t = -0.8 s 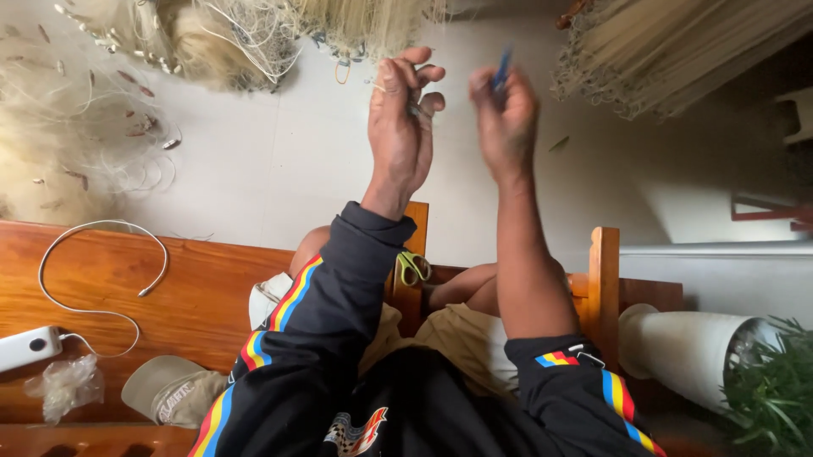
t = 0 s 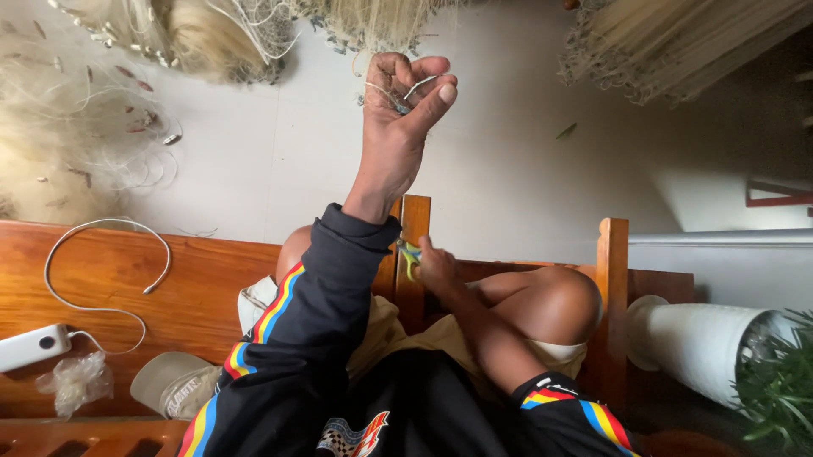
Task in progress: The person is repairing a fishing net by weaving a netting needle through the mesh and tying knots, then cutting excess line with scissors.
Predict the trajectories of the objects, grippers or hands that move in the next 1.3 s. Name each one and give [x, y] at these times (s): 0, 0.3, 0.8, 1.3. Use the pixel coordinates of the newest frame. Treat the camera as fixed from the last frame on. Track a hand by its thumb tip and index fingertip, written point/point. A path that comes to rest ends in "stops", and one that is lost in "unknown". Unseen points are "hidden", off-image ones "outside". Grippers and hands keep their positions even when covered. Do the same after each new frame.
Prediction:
green-handled scissors: [409, 255] [469, 165] [490, 97] [473, 87]
blue netting needle: [484, 159] [480, 179] [507, 109] [493, 97]
gathered fishing net section with line: [401, 102] [392, 97] [382, 101] [373, 100]
left hand: [447, 91]/[408, 86] [440, 88]/[401, 83] [424, 87]/[394, 89] [415, 85]/[391, 84]
right hand: [416, 262]/[422, 252] [463, 191]/[479, 168] [492, 112]/[510, 68] [489, 104]/[491, 55]

